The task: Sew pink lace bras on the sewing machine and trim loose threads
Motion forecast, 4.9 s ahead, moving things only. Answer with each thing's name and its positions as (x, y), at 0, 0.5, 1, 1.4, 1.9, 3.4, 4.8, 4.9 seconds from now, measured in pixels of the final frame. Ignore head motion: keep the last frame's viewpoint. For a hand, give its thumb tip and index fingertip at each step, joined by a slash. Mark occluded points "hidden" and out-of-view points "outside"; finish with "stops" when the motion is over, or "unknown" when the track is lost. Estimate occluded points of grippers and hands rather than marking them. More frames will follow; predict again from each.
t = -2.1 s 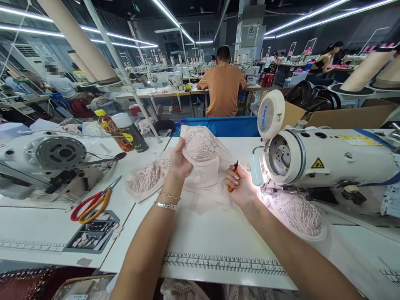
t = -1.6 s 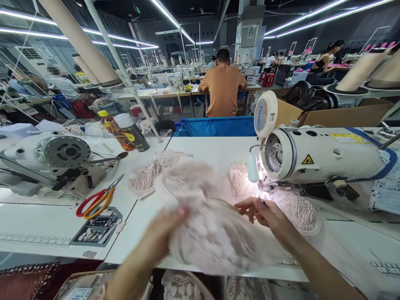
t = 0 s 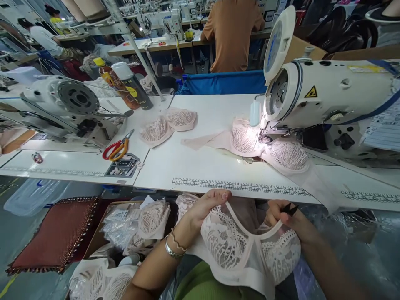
pink lace bra: (250, 248) (243, 254) (291, 250) (266, 238) (261, 230) (277, 232) (289, 232) (290, 233)
orange-handled thread snips: (287, 210) (274, 231) (281, 234) (286, 235) (323, 235) (358, 232) hidden hidden
left hand: (231, 198)/(218, 204) (244, 196)/(230, 203) (276, 258)/(275, 236) (260, 225)/(255, 224) (245, 208)/(238, 203) (261, 224)/(257, 208) (278, 217)/(279, 224) (279, 216)/(281, 223)
right hand: (282, 215)/(284, 224) (276, 257)/(262, 248) (292, 245)/(301, 251) (270, 227)/(267, 235) (296, 226)/(296, 232) (315, 225)/(324, 238) (309, 202)/(317, 207) (306, 199)/(302, 195)

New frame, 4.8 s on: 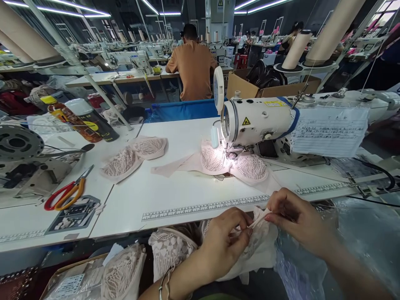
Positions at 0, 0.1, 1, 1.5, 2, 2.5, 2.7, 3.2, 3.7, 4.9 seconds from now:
pink lace bra: (255, 246) (256, 246) (256, 248) (256, 248) (256, 248) (254, 246) (254, 246) (254, 247) (254, 246) (240, 242)
orange-handled thread snips: hidden hidden (281, 215) (284, 218) (280, 218) (284, 210) (273, 214) (266, 216) (278, 204) hidden
left hand: (246, 232)/(246, 239) (247, 231)/(248, 238) (268, 216)/(260, 225) (263, 217)/(262, 221) (260, 218)/(262, 219) (262, 214)/(263, 219) (263, 214)/(265, 219) (260, 219)/(263, 232) (261, 219)/(263, 219) (222, 229)/(214, 223)
right hand: (263, 211)/(273, 213) (261, 208)/(261, 205) (271, 208)/(274, 216) (261, 210)/(265, 219) (263, 211)/(266, 219) (281, 202)/(276, 215) (268, 209)/(262, 217) (257, 214)/(259, 218) (276, 203)/(263, 208) (294, 210)/(294, 209)

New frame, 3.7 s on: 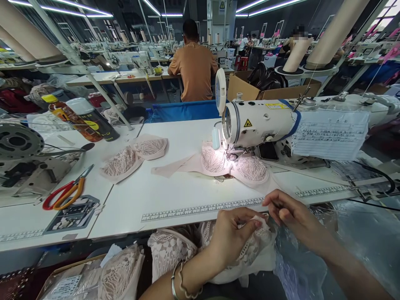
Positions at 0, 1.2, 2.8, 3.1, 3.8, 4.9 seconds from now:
pink lace bra: (255, 248) (241, 244) (196, 236) stops
orange-handled thread snips: (279, 207) hidden hidden (251, 160) (249, 158) (244, 172)
left hand: (262, 221)/(264, 222) (222, 231)/(214, 225) (224, 182)/(225, 181) (220, 173)/(219, 178) (218, 174)/(221, 176) (215, 166)/(221, 168)
right hand: (277, 206)/(264, 210) (295, 213)/(295, 212) unknown

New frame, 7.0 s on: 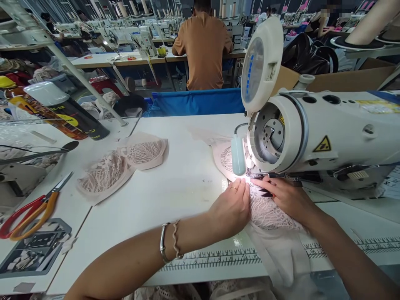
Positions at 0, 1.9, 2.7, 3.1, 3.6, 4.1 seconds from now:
pink lace bra: (253, 193) (247, 194) (241, 192) (242, 189) (241, 188) (240, 180)
orange-handled thread snips: (267, 193) (273, 196) (273, 202) (273, 205) stops
left hand: (250, 204)/(250, 185) (242, 197)/(252, 197) (250, 200)/(249, 196) (241, 186)/(239, 195) (239, 183)/(236, 192) (237, 185)/(239, 190)
right hand: (275, 190)/(253, 181) (272, 190)/(253, 184) (276, 188)/(253, 187) (275, 192)/(252, 193) stops

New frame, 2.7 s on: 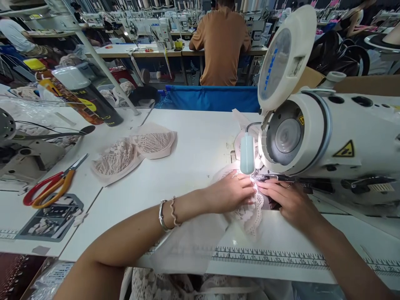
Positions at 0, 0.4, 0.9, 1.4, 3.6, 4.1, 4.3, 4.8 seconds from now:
pink lace bra: (245, 192) (246, 189) (245, 188) (245, 180) (226, 149) (226, 148) (225, 147) (235, 202)
orange-handled thread snips: (277, 206) (277, 209) (276, 209) (274, 209) hidden hidden hidden (267, 206)
left hand: (253, 200)/(252, 197) (245, 185)/(242, 194) (243, 183)/(240, 191) (242, 184)/(243, 189) (236, 169)/(248, 172) (228, 167)/(247, 166) (231, 167)/(247, 168) (215, 190)/(215, 193)

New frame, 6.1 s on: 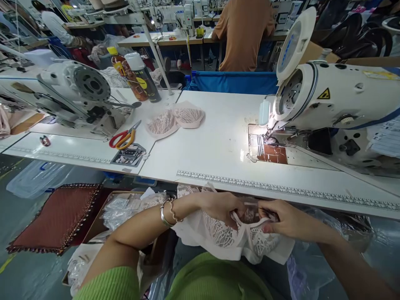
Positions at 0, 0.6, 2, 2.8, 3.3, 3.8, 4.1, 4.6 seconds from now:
pink lace bra: (241, 236) (244, 237) (250, 249) (265, 245) (273, 242) (264, 230) (263, 225) (265, 225)
orange-handled thread snips: (270, 216) (281, 217) (297, 217) (293, 232) (290, 242) (323, 236) (321, 229) (323, 221)
left hand: (239, 232)/(235, 221) (240, 213)/(214, 205) (239, 211)/(219, 211) (264, 209)/(258, 207) (266, 227)/(264, 221) (249, 206)/(243, 203) (244, 198)/(240, 201) (247, 202)/(242, 201)
right hand: (255, 227)/(270, 224) (270, 219)/(286, 223) (289, 223)/(291, 228) unknown

